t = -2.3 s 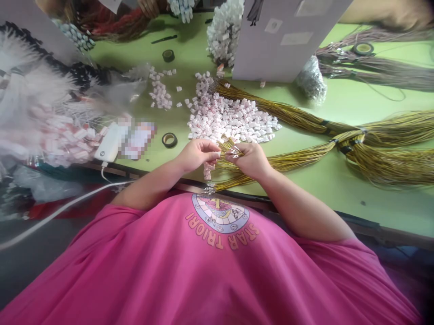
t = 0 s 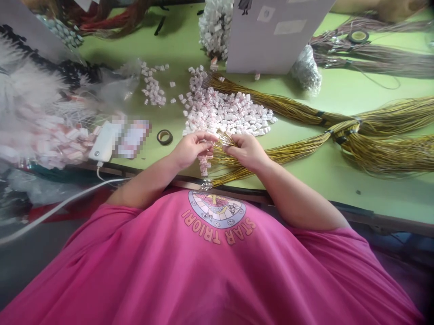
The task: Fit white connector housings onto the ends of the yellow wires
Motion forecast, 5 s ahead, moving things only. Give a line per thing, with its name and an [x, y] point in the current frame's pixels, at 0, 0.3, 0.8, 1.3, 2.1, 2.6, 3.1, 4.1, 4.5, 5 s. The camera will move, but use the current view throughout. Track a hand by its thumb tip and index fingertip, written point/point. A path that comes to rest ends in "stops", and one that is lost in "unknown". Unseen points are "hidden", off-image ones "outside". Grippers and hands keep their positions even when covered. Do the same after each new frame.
white connector housing: [214, 139] [218, 143] [220, 147] hidden hidden hidden hidden hidden hidden hidden
white connector housing: hidden hidden hidden hidden hidden hidden hidden hidden [200, 132] [217, 144]
left hand: [212, 144]/[216, 141] [215, 146]/[218, 140] [219, 149]/[218, 149] [195, 123]/[195, 124] [217, 150]/[215, 141] [219, 152]/[216, 151] [219, 154]/[217, 153] [186, 132]/[186, 133] [197, 139]/[199, 134] [218, 149]/[217, 143]

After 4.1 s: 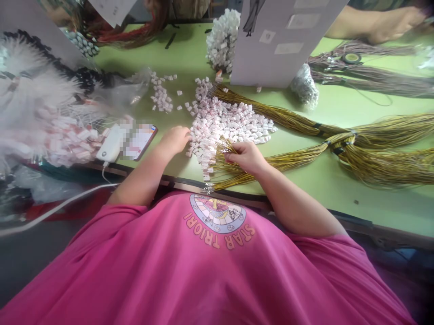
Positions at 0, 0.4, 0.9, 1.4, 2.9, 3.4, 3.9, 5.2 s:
yellow wire bundle: [281, 162] [282, 163] [281, 162] [281, 162] [278, 152] [269, 146] [269, 148] [272, 150]
clear plastic bag: [127, 93] [127, 93] [127, 93] [127, 93] hidden hidden [129, 67] [129, 67]
small heap of white connector housings: [161, 94] [161, 94] [161, 94] [161, 94] [161, 94] [161, 94] [162, 97] [175, 109]
white connector housing: hidden [204, 138] [220, 149] [224, 153] hidden hidden hidden hidden
left hand: [190, 137]/[190, 138] [201, 144]/[203, 139] [221, 154]/[220, 148] [222, 156]/[223, 154] unknown

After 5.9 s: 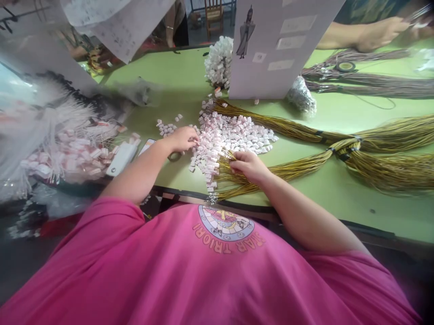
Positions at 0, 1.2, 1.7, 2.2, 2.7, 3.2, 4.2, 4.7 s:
small heap of white connector housings: [170, 130] [178, 136] stops
white connector housing: hidden hidden hidden hidden hidden [213, 158] [222, 164] [221, 166]
left hand: [194, 142]/[198, 142] [226, 164]/[227, 161] [226, 166]/[227, 164] [228, 168]/[227, 168] [193, 158]/[193, 158] [210, 162]/[210, 159] [223, 172]/[223, 171] [223, 170]/[220, 168]

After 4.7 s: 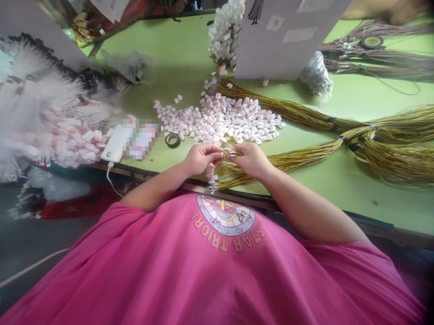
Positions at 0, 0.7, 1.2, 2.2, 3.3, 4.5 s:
left hand: [225, 157]/[222, 154] [216, 159]/[216, 156] [185, 135]/[188, 134] [222, 154]/[219, 149] [222, 157]/[221, 153] [193, 135]/[196, 133]

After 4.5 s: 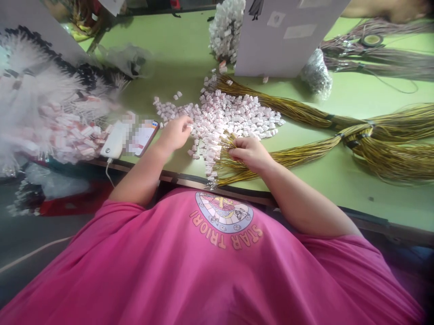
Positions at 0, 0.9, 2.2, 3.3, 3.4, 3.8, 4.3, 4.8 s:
white connector housing: [191, 125] [220, 147] hidden hidden hidden hidden hidden hidden
left hand: [192, 131]/[195, 129] [222, 150]/[221, 147] [195, 147]/[195, 147] [227, 155]/[223, 150] [225, 153]/[222, 150] [226, 154]/[222, 153] [227, 154]/[222, 153] [202, 150]/[205, 145]

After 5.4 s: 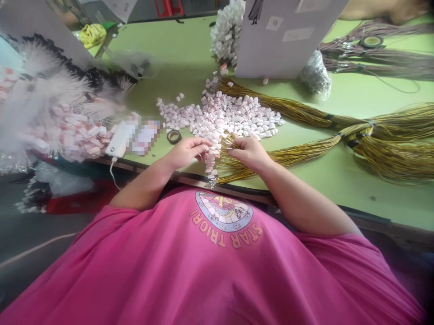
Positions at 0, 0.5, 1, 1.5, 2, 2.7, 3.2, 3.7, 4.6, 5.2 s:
yellow wire bundle: [290, 156] [291, 154] [288, 156] [277, 161] [289, 155] stops
white connector housing: [210, 147] [219, 148] [223, 150] [221, 152] hidden hidden hidden hidden hidden hidden
left hand: [206, 147]/[210, 146] [221, 150]/[220, 146] [224, 155]/[222, 152] [220, 155]/[221, 154] [194, 159]/[197, 154] [217, 147]/[215, 144] [217, 147]/[214, 143] [220, 149]/[217, 144] [207, 147]/[207, 145] [191, 130]/[194, 131]

